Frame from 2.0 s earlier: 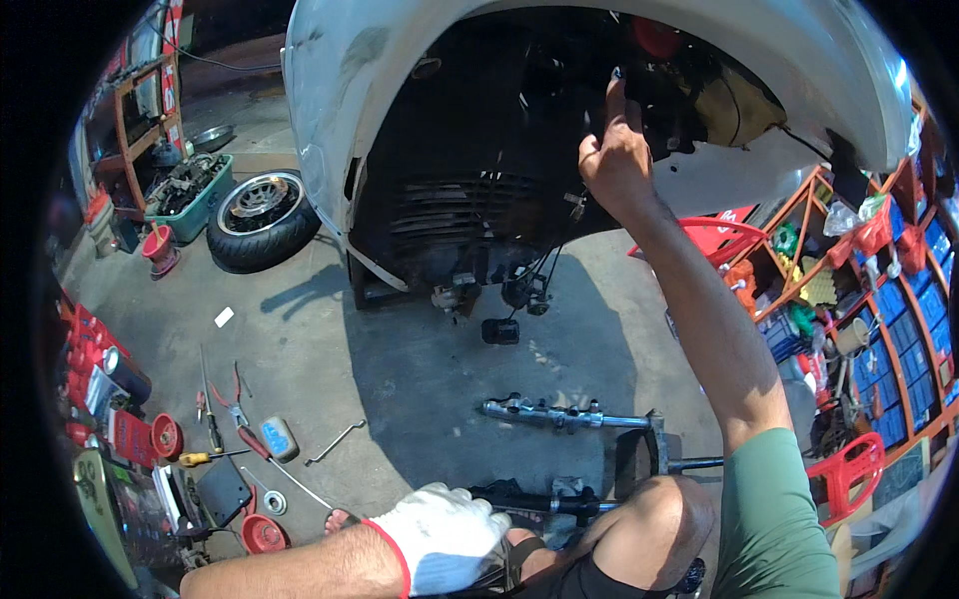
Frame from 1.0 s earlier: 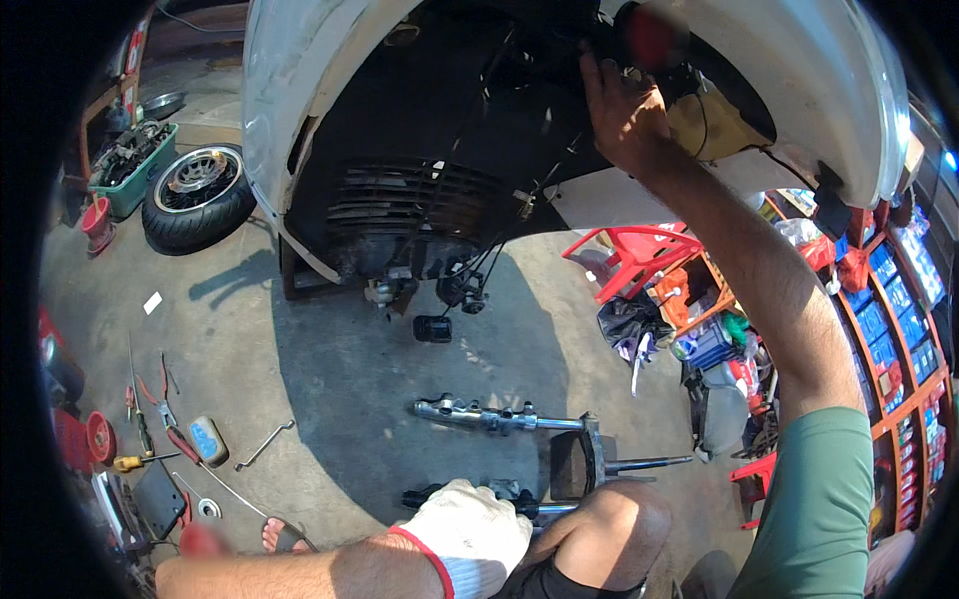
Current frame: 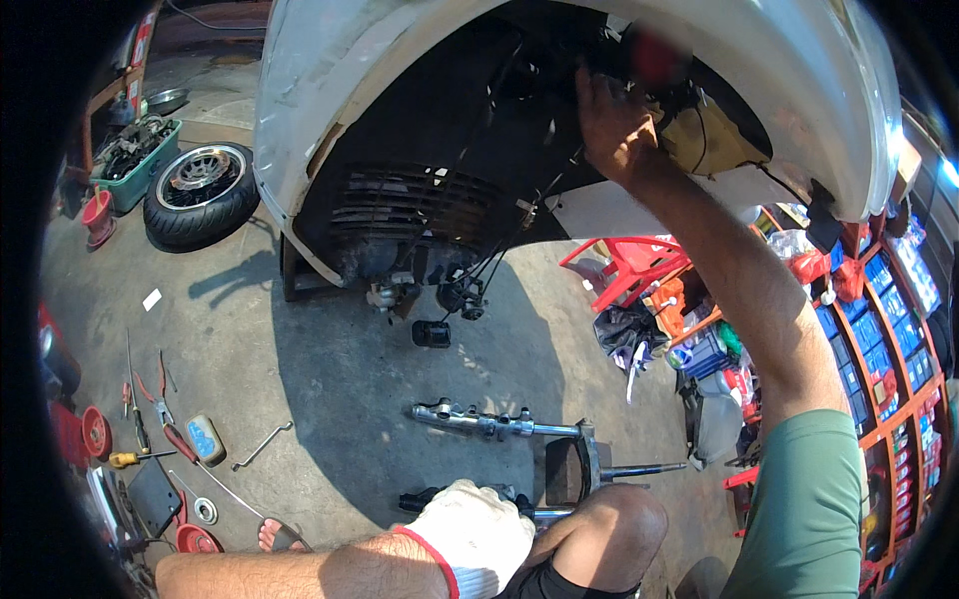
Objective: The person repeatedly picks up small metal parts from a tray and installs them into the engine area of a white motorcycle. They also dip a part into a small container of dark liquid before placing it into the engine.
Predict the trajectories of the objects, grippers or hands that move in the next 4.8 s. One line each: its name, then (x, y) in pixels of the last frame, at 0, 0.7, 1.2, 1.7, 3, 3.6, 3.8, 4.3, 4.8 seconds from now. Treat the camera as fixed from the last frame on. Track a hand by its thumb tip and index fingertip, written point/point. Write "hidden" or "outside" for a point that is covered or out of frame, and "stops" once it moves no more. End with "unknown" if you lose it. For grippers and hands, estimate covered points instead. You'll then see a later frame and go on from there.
right hand: (600, 129)/(585, 65) (579, 129)/(580, 61) (574, 128)/(577, 66) (580, 121)/(584, 57) (539, 128)/(560, 65) (562, 107)/(583, 57) (555, 117)/(579, 59) (569, 125)/(584, 70) (535, 129)/(565, 64)

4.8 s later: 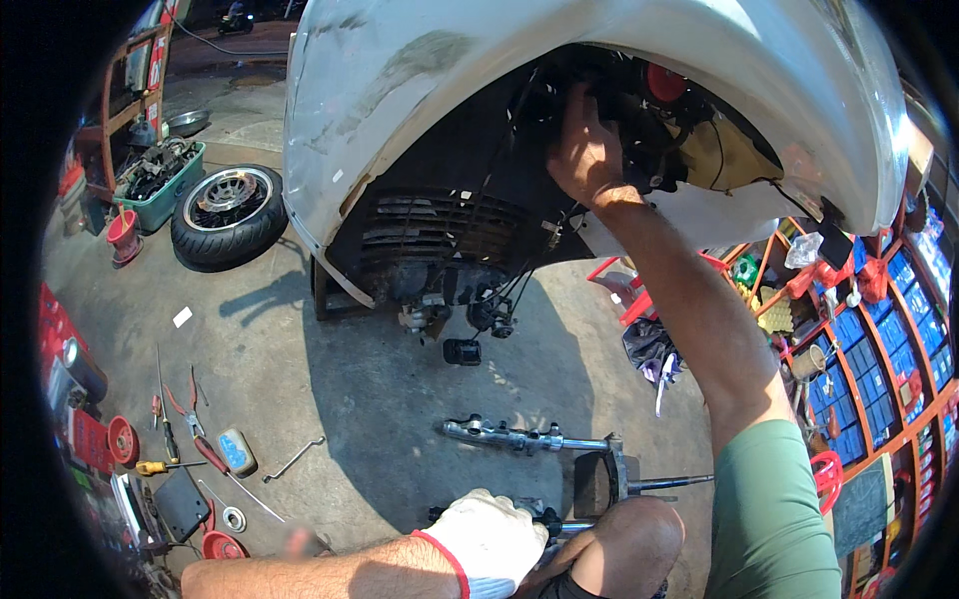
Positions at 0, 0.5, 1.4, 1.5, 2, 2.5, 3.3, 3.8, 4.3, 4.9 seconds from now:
left hand: (524, 558)/(513, 548) (523, 554)/(513, 546) (515, 562)/(509, 546) (525, 564)/(516, 536) (515, 561)/(511, 545) (514, 561)/(511, 545) (515, 565)/(508, 543) (499, 558)/(492, 527) (366, 527)/(354, 498) (257, 526)/(238, 508)
right hand: (554, 149)/(579, 84) (553, 152)/(593, 94) (525, 114)/(565, 78) (525, 120)/(559, 85) (543, 124)/(592, 87) (530, 120)/(582, 84) (530, 85)/(542, 73) (556, 150)/(568, 126) (511, 149)/(525, 132) (482, 103)/(527, 85)

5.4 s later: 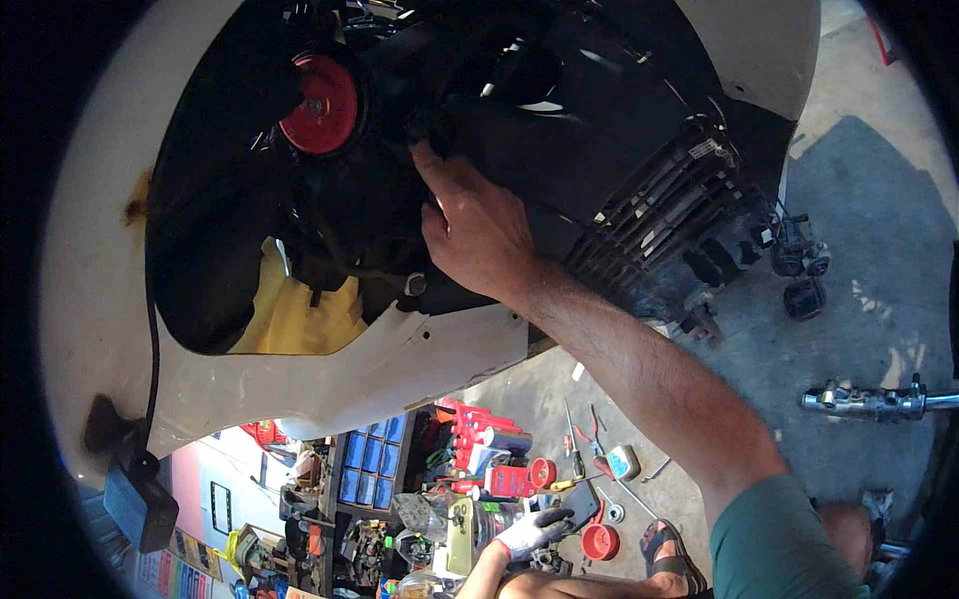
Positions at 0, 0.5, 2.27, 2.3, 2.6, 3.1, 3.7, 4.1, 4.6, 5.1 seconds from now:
right hand: (432, 210)/(421, 145) (397, 183)/(415, 122) (392, 161)/(428, 115) (391, 159)/(427, 114) (384, 153)/(426, 113) (373, 191)/(403, 119) (371, 175)/(408, 109) (368, 203)/(394, 122) (411, 217)/(412, 151) (402, 186)/(416, 119)

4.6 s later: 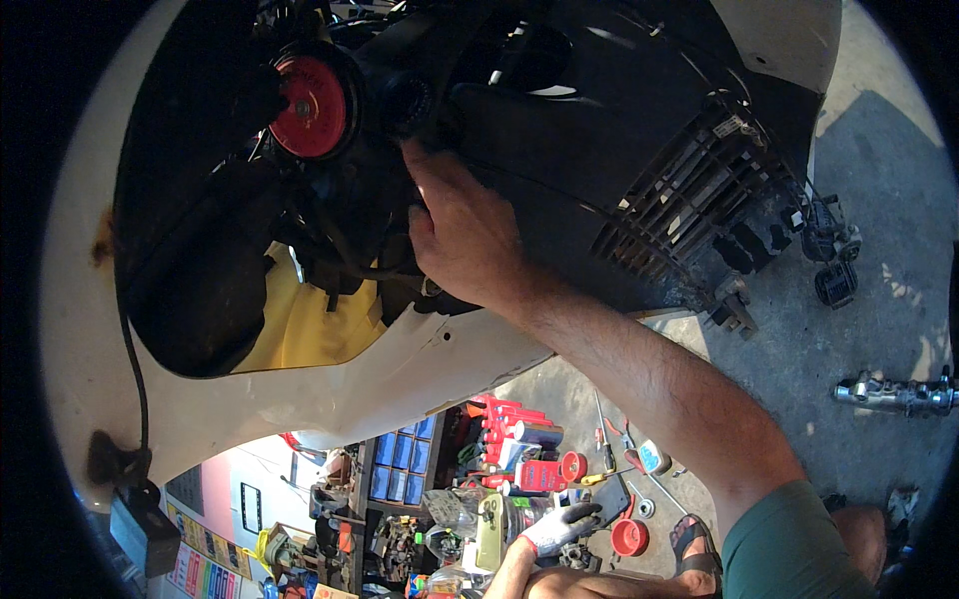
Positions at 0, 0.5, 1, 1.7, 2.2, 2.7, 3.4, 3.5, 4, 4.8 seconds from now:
right hand: (421, 214)/(417, 144) (408, 182)/(418, 111) (379, 184)/(400, 109) (406, 186)/(418, 110) (385, 194)/(397, 110) (428, 203)/(419, 133) (380, 183)/(403, 109) (382, 189)/(396, 112) (448, 201)/(430, 140) (454, 176)/(443, 111)

